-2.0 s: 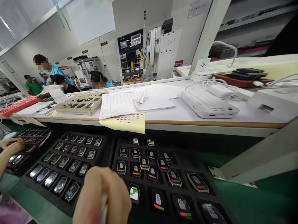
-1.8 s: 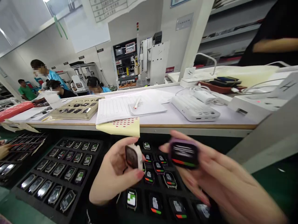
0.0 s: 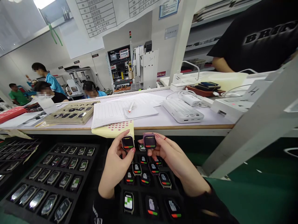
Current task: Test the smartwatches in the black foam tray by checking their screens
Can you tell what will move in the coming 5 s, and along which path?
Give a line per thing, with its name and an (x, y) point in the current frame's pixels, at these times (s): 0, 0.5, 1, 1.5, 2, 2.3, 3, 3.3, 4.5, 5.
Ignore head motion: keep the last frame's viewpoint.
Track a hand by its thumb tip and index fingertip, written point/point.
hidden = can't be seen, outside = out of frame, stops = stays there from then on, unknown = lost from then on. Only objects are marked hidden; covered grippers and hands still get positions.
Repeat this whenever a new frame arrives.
silver smartwatch: (128, 142) (129, 142) (128, 142) (129, 143) (131, 144) (130, 144) (120, 148) (119, 165) (123, 166) (123, 166)
purple smartwatch: (149, 141) (147, 140) (147, 140) (147, 141) (147, 140) (148, 141) (156, 145) (166, 167) hidden (167, 167)
left hand: (134, 148)/(128, 132) (134, 148)/(128, 131) (133, 146)/(128, 132) (134, 147)/(130, 132) (134, 148)/(131, 132) (133, 146)/(131, 132) (127, 156)/(120, 136) (122, 170)/(119, 153) (131, 145)/(129, 141) (131, 143)/(130, 141)
right hand: (153, 134)/(144, 136) (150, 137)/(143, 133) (146, 144)/(141, 133) (146, 143)/(142, 133) (146, 145)/(142, 134) (148, 141)/(141, 135) (153, 155)/(150, 135) (165, 172)/(161, 158) (138, 145)/(139, 142) (140, 145)/(141, 144)

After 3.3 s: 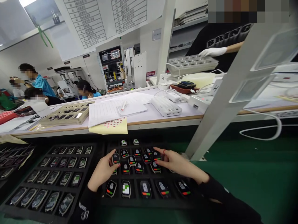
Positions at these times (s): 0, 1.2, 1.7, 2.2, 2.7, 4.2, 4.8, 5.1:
silver smartwatch: (124, 142) (125, 143) (124, 142) (124, 140) (130, 148) (134, 143) (140, 151) (138, 161)
silver smartwatch: (136, 142) (135, 142) (136, 141) (135, 142) (143, 154) (154, 174) stops
left hand: (119, 162)/(115, 148) (126, 141)/(124, 138) (126, 139)/(125, 137) (123, 134)/(124, 135) (126, 141)/(131, 142) (128, 142)/(142, 139) (140, 160)/(145, 141) (145, 173)/(141, 151)
right hand: (155, 159)/(152, 149) (132, 140)/(133, 138) (134, 140)/(135, 139) (133, 139)/(134, 139) (139, 145)/(143, 151) (136, 143)/(138, 145) (145, 141)/(149, 143) (166, 133)/(160, 142)

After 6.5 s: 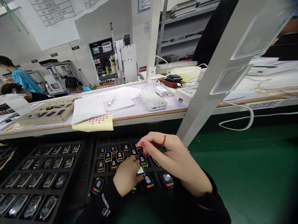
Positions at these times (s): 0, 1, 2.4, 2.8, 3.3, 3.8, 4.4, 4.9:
silver smartwatch: hidden (116, 173) (116, 173) (118, 173) (116, 175) (115, 172) (104, 143) (113, 140)
silver smartwatch: (140, 169) (113, 138) (105, 138) (102, 139) (99, 138) (100, 138) (100, 138) (107, 140)
left hand: (142, 179)/(143, 164) (115, 142)/(117, 131) (112, 143)/(108, 128) (107, 144)/(103, 127) (105, 143)/(100, 126) (106, 142)/(101, 125) (105, 142)/(100, 126) (114, 144)/(110, 130)
right hand: (141, 141)/(139, 149) (117, 143)/(118, 143) (116, 165)/(116, 159) (121, 179)/(118, 167) (122, 179)/(115, 169) (118, 177)/(115, 164) (114, 144)/(114, 139) (117, 142)/(120, 140)

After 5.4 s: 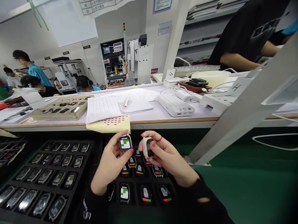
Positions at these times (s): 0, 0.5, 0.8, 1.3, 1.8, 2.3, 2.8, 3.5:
silver smartwatch: (148, 147) (173, 155) (170, 152) (148, 142) (142, 143) stops
left hand: (133, 149)/(127, 132) (131, 148)/(124, 131) (131, 147)/(125, 131) (131, 147)/(126, 131) (128, 141)/(128, 132) (130, 147)/(130, 130) (134, 147)/(130, 130) (130, 146)/(130, 130)
right hand: (151, 140)/(142, 137) (177, 144)/(170, 154) (172, 139)/(164, 149) (149, 134)/(144, 140) (138, 144)/(136, 136) (139, 141)/(136, 136) (141, 139)/(137, 136) (142, 138)/(138, 136)

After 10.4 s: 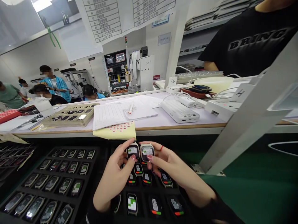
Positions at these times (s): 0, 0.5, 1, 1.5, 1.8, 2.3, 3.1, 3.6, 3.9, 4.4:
silver smartwatch: (147, 152) (151, 149) (153, 147) (152, 146) (152, 146) (150, 147) (150, 148) (150, 147) (150, 147) (153, 151)
left hand: (135, 156)/(134, 139) (136, 156)/(133, 139) (135, 155)/(131, 138) (135, 154)/(130, 137) (134, 153)/(128, 137) (134, 153)/(130, 138) (135, 154)/(131, 139) (132, 152)/(130, 138) stops
right hand: (145, 153)/(139, 144) (156, 138)/(143, 142) (160, 136)/(145, 137) (158, 138)/(145, 138) (151, 147)/(144, 137) (150, 150)/(144, 138) (150, 148)/(143, 138) (149, 149)/(143, 139) (149, 150)/(143, 140) (151, 152)/(144, 141)

